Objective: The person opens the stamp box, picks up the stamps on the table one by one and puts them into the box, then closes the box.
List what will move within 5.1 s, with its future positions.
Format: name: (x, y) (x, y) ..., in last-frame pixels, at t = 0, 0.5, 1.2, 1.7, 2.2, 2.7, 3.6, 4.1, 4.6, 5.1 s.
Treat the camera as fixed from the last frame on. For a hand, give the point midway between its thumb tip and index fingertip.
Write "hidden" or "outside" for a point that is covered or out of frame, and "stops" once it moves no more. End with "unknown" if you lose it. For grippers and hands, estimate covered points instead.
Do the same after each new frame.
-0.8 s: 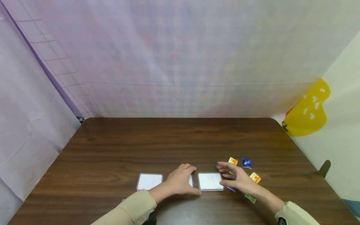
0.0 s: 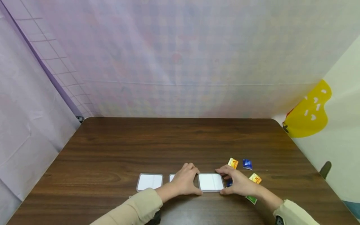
clear plastic box lid: (212, 182) (212, 182) (211, 182) (212, 176) (212, 164) (208, 160) stops
left hand: (205, 181) (205, 181) (205, 181) (205, 181) (205, 181) (205, 181) (205, 181) (204, 180) (189, 178) (179, 181)
right hand: (220, 179) (221, 180) (221, 181) (223, 174) (223, 164) (219, 160) (217, 158) (221, 154) (211, 165) (196, 175)

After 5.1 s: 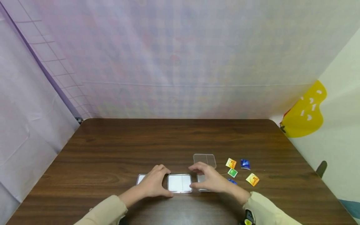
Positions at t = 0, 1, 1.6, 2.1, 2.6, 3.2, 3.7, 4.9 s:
clear plastic box lid: (179, 183) (179, 183) (180, 182) (181, 179) (182, 171) (182, 163) (180, 161) (180, 161)
right hand: (194, 175) (191, 181) (191, 181) (194, 177) (194, 169) (193, 162) (191, 159) (190, 159)

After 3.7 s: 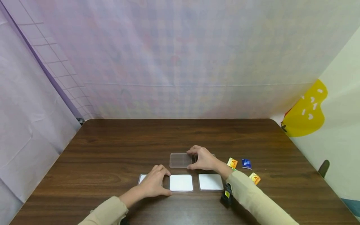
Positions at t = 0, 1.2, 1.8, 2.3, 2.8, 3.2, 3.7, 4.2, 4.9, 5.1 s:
left hand: (177, 182) (174, 178) (153, 180) (151, 183) (148, 184) stops
right hand: (192, 159) (191, 159) (176, 172) (166, 181) stops

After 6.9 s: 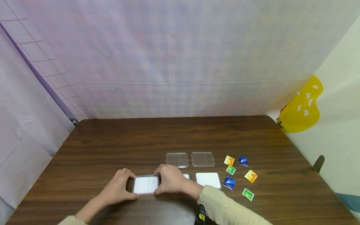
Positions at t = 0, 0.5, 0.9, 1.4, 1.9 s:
clear plastic box lid: (146, 184) (147, 174) (148, 167) (149, 161) (149, 162)
right hand: (161, 181) (163, 173) (163, 165) (163, 160) (163, 161)

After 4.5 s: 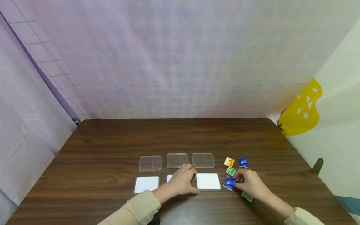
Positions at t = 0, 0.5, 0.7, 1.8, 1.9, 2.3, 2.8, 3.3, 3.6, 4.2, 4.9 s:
blue stamp: (230, 183) (231, 184) (229, 184) (211, 179) (210, 179) (205, 180) stops
right hand: (237, 180) (238, 178) (237, 178) (220, 174) (218, 174) (213, 173) (211, 172) (211, 172) (212, 170) (223, 165) (242, 159)

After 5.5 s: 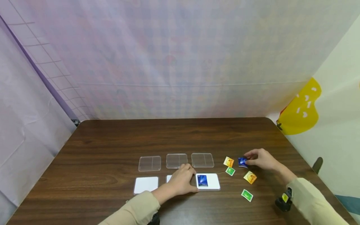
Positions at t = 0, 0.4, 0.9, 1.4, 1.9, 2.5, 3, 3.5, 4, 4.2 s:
blue stamp: (243, 162) (244, 162) (245, 162) (242, 163) (231, 167) (218, 178) (214, 179) stops
right hand: (248, 159) (248, 159) (251, 156) (249, 158) (238, 162) (224, 171) (219, 173) stops

